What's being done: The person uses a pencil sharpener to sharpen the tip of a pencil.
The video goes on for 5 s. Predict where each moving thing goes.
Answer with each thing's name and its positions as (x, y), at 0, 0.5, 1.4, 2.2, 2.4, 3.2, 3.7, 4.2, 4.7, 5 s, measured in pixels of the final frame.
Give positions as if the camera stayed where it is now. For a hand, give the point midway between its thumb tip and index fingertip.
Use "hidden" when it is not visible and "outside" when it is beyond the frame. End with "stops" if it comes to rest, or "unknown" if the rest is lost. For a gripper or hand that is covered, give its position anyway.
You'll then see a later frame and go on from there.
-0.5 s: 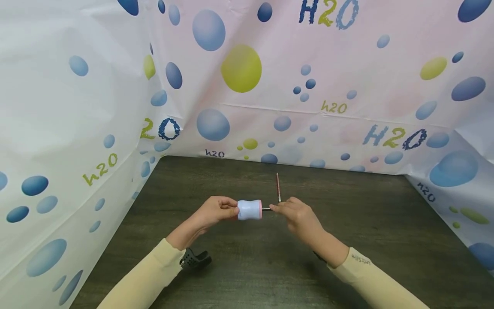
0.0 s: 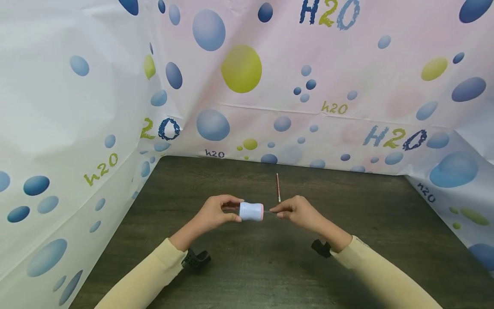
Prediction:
light blue pencil sharpener with pink top: (252, 211) (255, 202) (252, 207) (253, 202) (253, 204) (256, 200) (254, 204) (254, 205) (255, 200) (257, 197)
black pencil with white eraser: (276, 211) (279, 204) (277, 211) (278, 202) (278, 203) (281, 204) (279, 201) (279, 206) (281, 204) (282, 200)
left hand: (242, 212) (244, 194) (244, 206) (243, 203) (242, 204) (240, 190) (245, 205) (244, 206) (247, 199) (245, 197)
right hand: (274, 215) (277, 207) (274, 212) (280, 202) (280, 203) (278, 206) (280, 203) (277, 208) (276, 205) (280, 201)

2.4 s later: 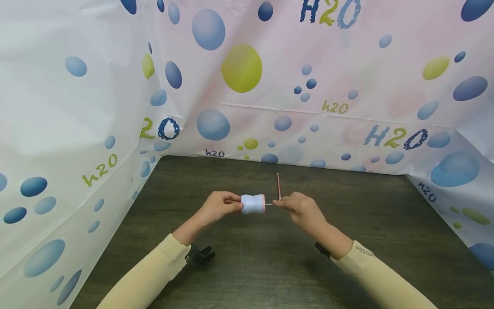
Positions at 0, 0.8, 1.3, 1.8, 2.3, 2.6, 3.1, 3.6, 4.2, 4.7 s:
left hand: (242, 204) (240, 190) (245, 205) (245, 206) (247, 200) (245, 197) (246, 206) (248, 206) (250, 203) (248, 208)

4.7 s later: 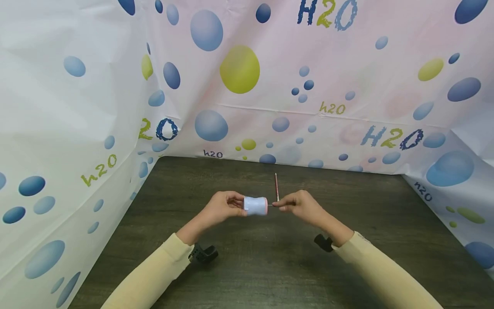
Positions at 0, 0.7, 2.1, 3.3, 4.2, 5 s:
light blue pencil sharpener with pink top: (255, 206) (259, 198) (257, 200) (259, 197) (257, 206) (257, 204)
left hand: (246, 208) (247, 196) (247, 203) (248, 195) (248, 207) (248, 204)

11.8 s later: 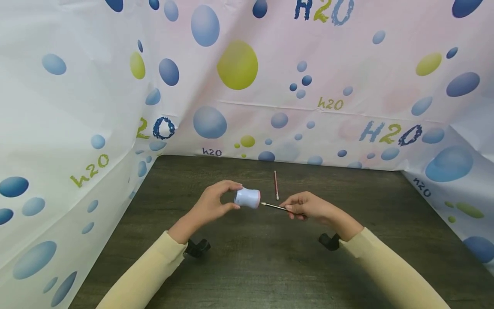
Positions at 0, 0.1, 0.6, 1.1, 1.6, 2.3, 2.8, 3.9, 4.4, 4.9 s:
light blue pencil sharpener with pink top: (248, 198) (239, 191) (240, 191) (233, 192) (231, 194) (230, 194) stops
black pencil with white eraser: (285, 209) (290, 208) (291, 207) (290, 207) (284, 200) (270, 188) (262, 180) (252, 176) (250, 181) (248, 185)
left hand: (240, 199) (233, 194) (231, 193) (225, 194) (223, 195) stops
right hand: (283, 209) (288, 208) (289, 204) (289, 204) (282, 197) (270, 186) (261, 178) (252, 176) (250, 180) (248, 184)

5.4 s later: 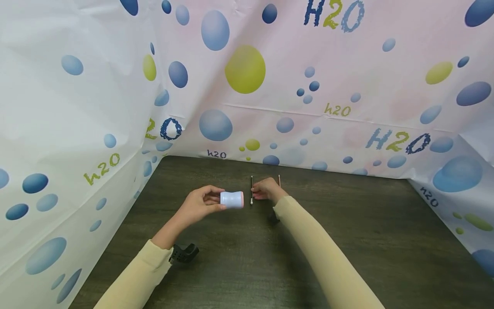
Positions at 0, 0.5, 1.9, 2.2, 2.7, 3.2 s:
light blue pencil sharpener with pink top: (232, 200) (233, 200) (230, 198) (228, 194) (223, 181) (220, 176)
left hand: (224, 200) (224, 201) (222, 198) (222, 196) (220, 184) (221, 178)
right hand: (251, 189) (251, 189) (261, 185) (272, 192) (291, 206) (301, 208)

